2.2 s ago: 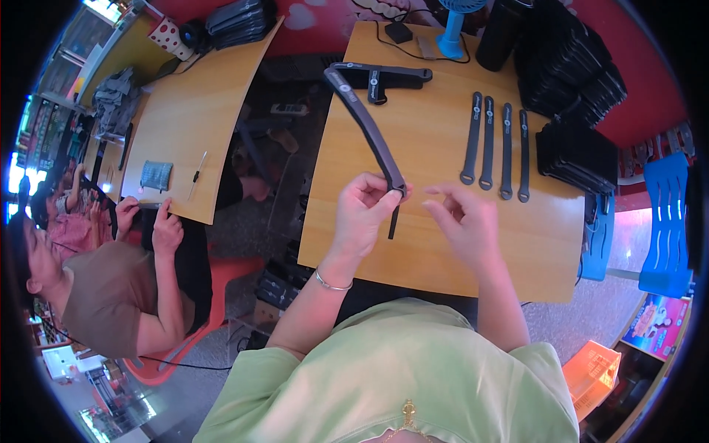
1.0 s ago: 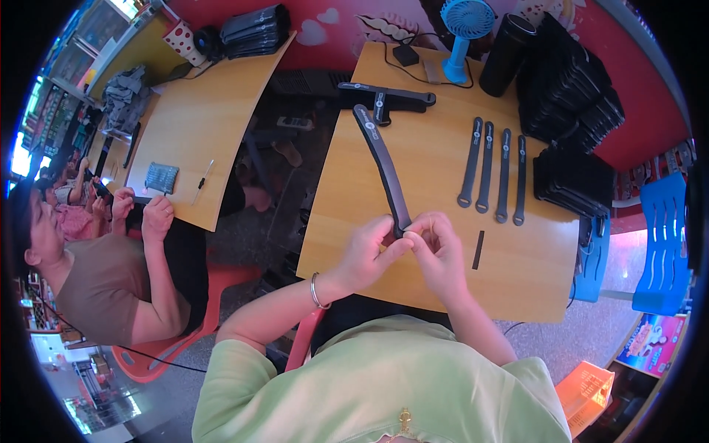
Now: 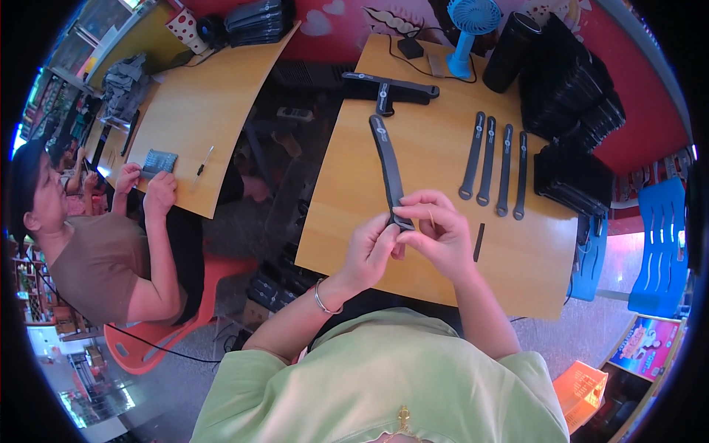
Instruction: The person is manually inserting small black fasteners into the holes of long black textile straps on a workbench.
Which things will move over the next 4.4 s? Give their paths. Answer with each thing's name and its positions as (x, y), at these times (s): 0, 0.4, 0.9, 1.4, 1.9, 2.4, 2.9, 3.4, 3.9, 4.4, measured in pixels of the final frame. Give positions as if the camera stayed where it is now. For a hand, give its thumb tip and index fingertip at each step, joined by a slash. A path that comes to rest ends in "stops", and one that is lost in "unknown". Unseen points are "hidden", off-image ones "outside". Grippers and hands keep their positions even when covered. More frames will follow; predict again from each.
bundle of black printed straps: (389, 169) (403, 195) (380, 170) (375, 162) (432, 196) (396, 181) (428, 196) (396, 220) (361, 190) (341, 186)
black printed strap: hidden hidden hidden hidden (454, 196) (400, 184) (449, 180) (502, 93) (458, 135) (453, 146)
thin wooden toothpick: (432, 221) (485, 216) (428, 232) (453, 225) (478, 217) (429, 230) (487, 173) (527, 127) (514, 174) (504, 189)
left hand: (397, 223)/(404, 234) (384, 249)/(388, 256) (399, 223)/(411, 232) (396, 221)/(405, 231) (399, 251)/(397, 260) (405, 223)/(414, 212) (421, 223)/(426, 234) (376, 249)/(377, 261) (346, 207)/(364, 225) (336, 205)/(358, 208)
right hand: (409, 228)/(406, 209) (488, 172)/(484, 170) (401, 234)/(399, 210) (404, 224)/(402, 207) (475, 165)/(467, 172) (411, 236)/(409, 227) (468, 156)/(458, 157) (545, 62)/(534, 57) (469, 146)/(461, 134) (456, 172)/(454, 159)

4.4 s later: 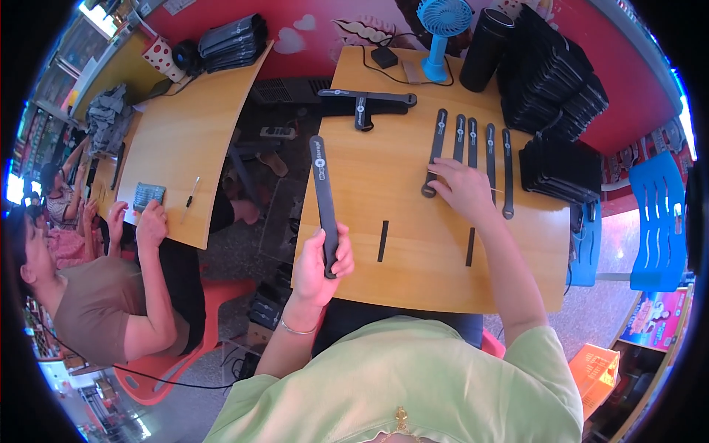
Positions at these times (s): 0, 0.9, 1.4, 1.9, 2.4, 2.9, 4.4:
bundle of black printed straps: (326, 207) (345, 202) (343, 204) (346, 203) (326, 218) (321, 225) (356, 163)
thin wooden toothpick: (492, 189) hidden hidden hidden (416, 244) (404, 238) (394, 234)
left hand: (323, 226)/(345, 228) (373, 235)/(384, 218) (383, 232)/(383, 209) (387, 230)/(389, 210) (393, 230)/(385, 206) (393, 233)/(381, 206) (384, 218)/(379, 201)
right hand: (441, 178)/(439, 165) (536, 206)/(535, 200) (487, 213)/(488, 202) (540, 222)/(543, 213) (436, 246)/(435, 242) (413, 242)/(416, 236) (400, 233)/(401, 222)

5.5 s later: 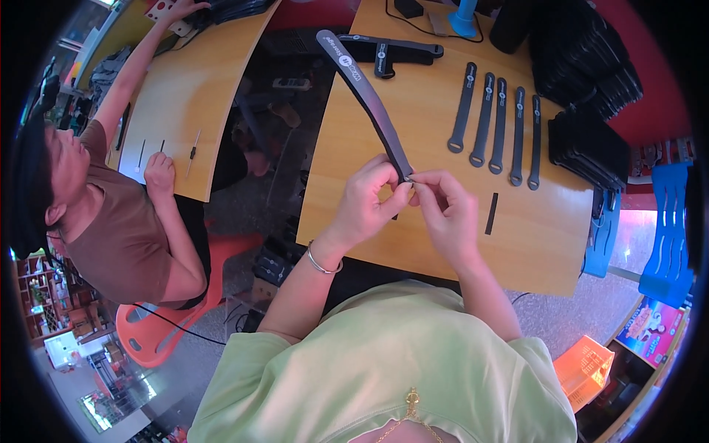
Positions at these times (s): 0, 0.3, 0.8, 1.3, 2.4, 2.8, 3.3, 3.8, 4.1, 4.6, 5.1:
bundle of black printed straps: (372, 105) (357, 122) (375, 113) (384, 155) (392, 165) (398, 159) (399, 203) (352, 182) (340, 172) (343, 156) (331, 139)
black printed strap: hidden hidden hidden hidden (393, 173) (400, 161) (497, 124) (518, 54) (485, 43) (441, 93) (443, 94)
thin wooden toothpick: (413, 186) (416, 197) (438, 190) hidden hidden hidden hidden hidden hidden (509, 140) hidden
left hand: (411, 183)/(402, 185) (399, 180)/(393, 189) (403, 188)/(397, 198) (391, 222)/(394, 224) (417, 200)/(422, 187) (408, 179)/(418, 172) (390, 228)/(397, 229) (344, 217)/(359, 224) (330, 188)/(361, 197) (340, 172)/(369, 162) (345, 154)/(357, 127)
right hand: (421, 183)/(418, 177) (424, 201)/(424, 185) (408, 191)/(413, 189) (494, 149)/(498, 140) (429, 197)/(428, 188) (422, 197)/(412, 178) (544, 84)/(533, 81) (570, 40)/(563, 32) (498, 51)/(494, 37) (456, 117)/(446, 109) (448, 171)/(433, 153)

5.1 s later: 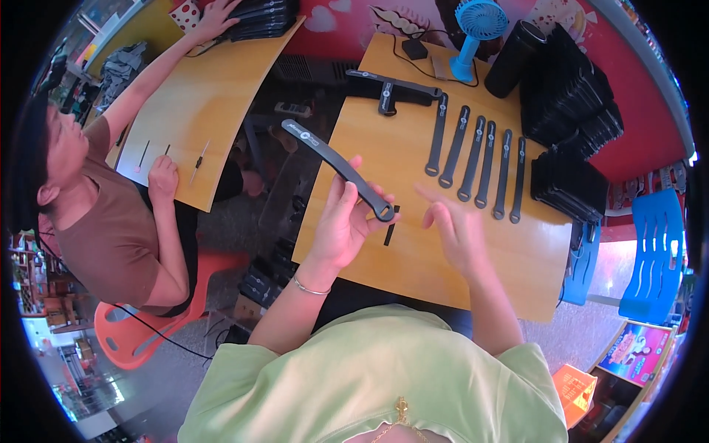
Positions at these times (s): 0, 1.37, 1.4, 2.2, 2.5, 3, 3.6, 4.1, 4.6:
bundle of black printed straps: (340, 166) (337, 220) (338, 224) (321, 231) (326, 240) (322, 147) (369, 124) (372, 125) (362, 146)
thin wooden toothpick: hidden (403, 218) (403, 218) (393, 211) (388, 207) (385, 197) (401, 201) (401, 200) (422, 212)
left hand: (351, 181)/(364, 159) (399, 208)/(395, 184) (398, 209)/(395, 186) (388, 203)/(382, 190) (386, 205)/(379, 192) (379, 185)/(367, 159) (394, 198)/(386, 186) (393, 198)/(387, 196) (391, 199)/(389, 203)
right hand: (440, 203)/(427, 187) (410, 222)/(417, 208) (410, 222)/(418, 205) (402, 217)/(402, 196) (396, 215)/(398, 192) (397, 201)/(395, 184) (404, 205)/(400, 194) (409, 203)/(406, 194) (418, 221)/(421, 202)

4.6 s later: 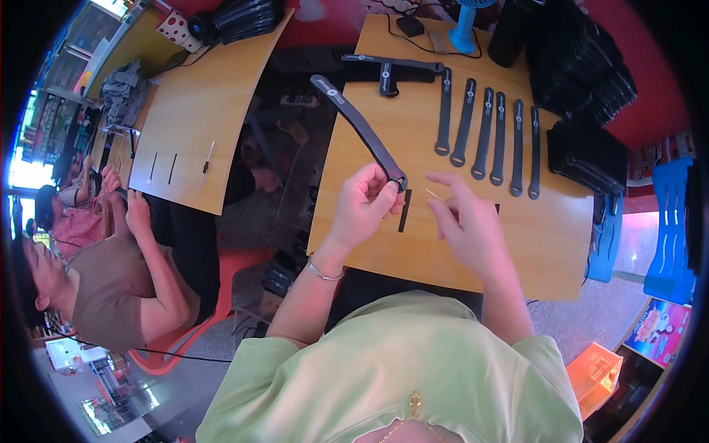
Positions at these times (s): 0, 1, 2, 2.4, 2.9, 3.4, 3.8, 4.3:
bundle of black printed straps: (363, 131) (422, 172) (395, 193) (401, 220) (299, 212) (292, 203) (302, 201) (297, 194)
black printed strap: hidden (420, 184) (393, 203) (474, 160) (478, 94) (398, 147) (395, 156) (400, 144)
thin wooden toothpick: (433, 195) hidden hidden hidden hidden (467, 173) hidden hidden
left hand: (399, 183)/(398, 188) (423, 248)/(422, 240) (403, 219)/(416, 198) (384, 252)/(397, 252) (306, 236)/(318, 237) (292, 211)/(317, 209) (300, 207)/(325, 206) (311, 203)/(328, 186)
right hand: (430, 204)/(431, 184) (438, 200)/(438, 199) (404, 215)/(401, 202) (519, 117)/(505, 119) (499, 93)/(500, 89) (406, 174)/(405, 161) (393, 184)/(400, 167) (407, 157)/(408, 137)

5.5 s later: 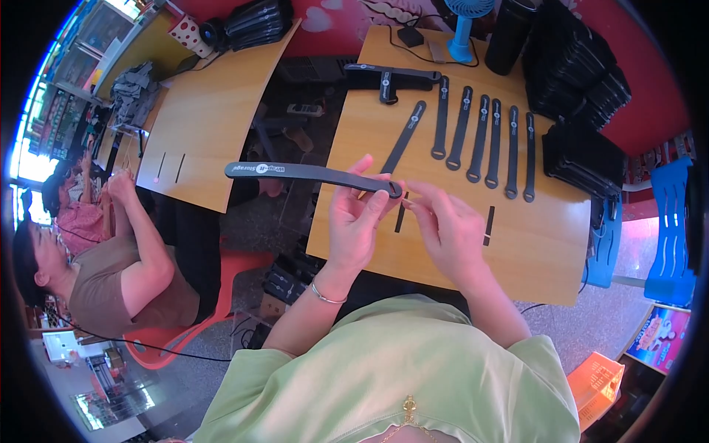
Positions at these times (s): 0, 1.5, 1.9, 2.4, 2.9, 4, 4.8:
bundle of black printed straps: (318, 174) (359, 200) (369, 205) (372, 207) (365, 188) (397, 137) (409, 135)
thin wooden toothpick: (404, 199) (423, 194) (430, 196) (466, 206) (503, 216) hidden (459, 206)
left hand: (387, 191)/(372, 155) (413, 186)/(403, 170) (421, 185)/(410, 168) (421, 184)/(413, 170) (420, 197)/(420, 186) (439, 195)/(430, 202) (434, 205)/(431, 211)
right hand: (421, 202)/(418, 181) (430, 197)/(437, 189) (435, 195)/(436, 196) (432, 191)/(436, 187) (443, 202)/(437, 188) (446, 198)/(443, 192) (435, 205)/(435, 191)

